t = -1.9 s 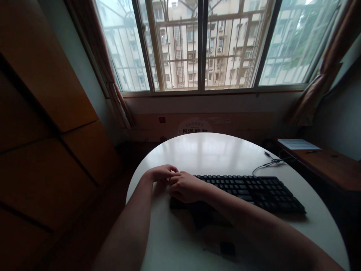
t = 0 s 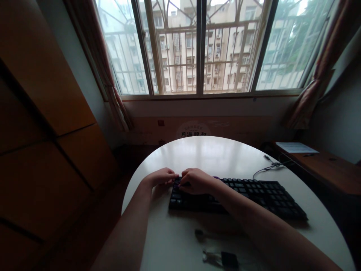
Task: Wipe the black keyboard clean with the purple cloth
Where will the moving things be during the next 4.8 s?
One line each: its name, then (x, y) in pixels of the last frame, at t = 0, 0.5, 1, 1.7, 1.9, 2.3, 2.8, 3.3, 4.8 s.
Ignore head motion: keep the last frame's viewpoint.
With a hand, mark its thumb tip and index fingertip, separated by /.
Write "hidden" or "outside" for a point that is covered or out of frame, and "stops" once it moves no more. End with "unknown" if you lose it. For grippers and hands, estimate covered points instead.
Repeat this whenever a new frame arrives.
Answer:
purple cloth: (214, 179) (214, 179) (214, 180) (209, 180) (213, 179) (202, 179) (182, 178) (208, 181) (251, 182)
right hand: (182, 189)/(181, 189) (179, 189)/(174, 188) (178, 190)/(174, 190) (190, 166)/(190, 171) (197, 160)/(199, 163) (185, 160)/(185, 162) (181, 177)/(179, 177) (198, 175)/(199, 178) (243, 176)/(244, 176)

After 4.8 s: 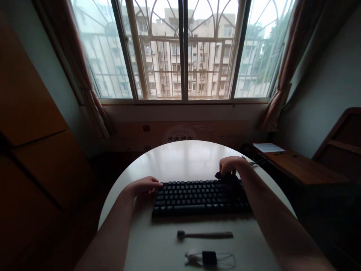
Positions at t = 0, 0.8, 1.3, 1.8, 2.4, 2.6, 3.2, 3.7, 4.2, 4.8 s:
purple cloth: (230, 183) (178, 192) (197, 187) (175, 186) (177, 176) (195, 189) stops
left hand: (164, 186)/(156, 191) (164, 188)/(157, 192) (163, 174)/(158, 188) (160, 173)/(159, 182) (162, 176)/(161, 181) (163, 176)/(161, 182) (165, 181)/(163, 184) stops
right hand: (223, 178)/(224, 178) (176, 183)/(169, 183) (168, 192)/(167, 189) (175, 173)/(182, 184) (180, 166)/(178, 179) (166, 192)/(168, 197) (165, 198)/(161, 199) (166, 196)/(165, 199) (165, 198)/(157, 197) (164, 200)/(156, 197)

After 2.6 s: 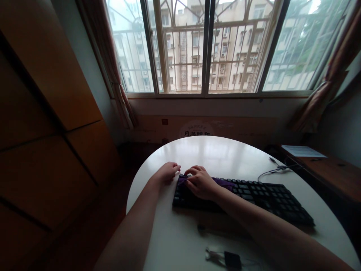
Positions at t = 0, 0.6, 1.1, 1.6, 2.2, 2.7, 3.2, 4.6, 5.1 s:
purple cloth: (217, 184) (217, 183) (218, 183) (217, 183) (217, 182) (217, 181) (218, 180) (227, 203) (193, 185)
left hand: (182, 167)/(180, 172) (185, 172)/(183, 175) (186, 174)/(186, 175) (184, 174)/(186, 175) (184, 174)/(184, 176) (185, 171)/(183, 174) (186, 169)/(183, 172) (183, 163)/(182, 170) (184, 162)/(183, 168)
right hand: (187, 182)/(189, 187) (186, 188)/(181, 188) (186, 186)/(185, 189) (185, 188)/(177, 186) (185, 190)/(177, 186) (187, 184)/(186, 185) (187, 185)/(186, 185) (197, 183)/(194, 184) (192, 177)/(187, 168)

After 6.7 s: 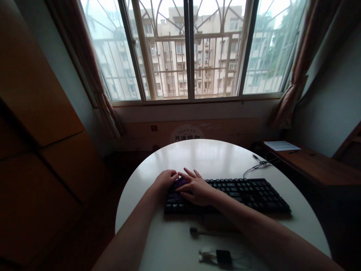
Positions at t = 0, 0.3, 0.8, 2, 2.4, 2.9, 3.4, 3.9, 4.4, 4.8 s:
purple cloth: (180, 185) (183, 185) (183, 184) (183, 183) (183, 185) (186, 188) (222, 196) (193, 196) (191, 197) (191, 197)
left hand: (178, 175)/(178, 179) (178, 176)/(178, 180) (178, 175)/(178, 180) (178, 176)/(178, 179) (178, 176)/(178, 180) (178, 176)/(178, 179) (182, 184)/(184, 182) (183, 188)/(184, 182) stops
right hand: (183, 196)/(176, 192) (185, 194)/(180, 192) (186, 193)/(180, 191) (187, 193)/(180, 192) (186, 194)/(181, 193) (188, 189)/(186, 190) (199, 178)/(195, 175) (189, 190)/(186, 186) (189, 193)/(185, 192) (189, 191)/(185, 192)

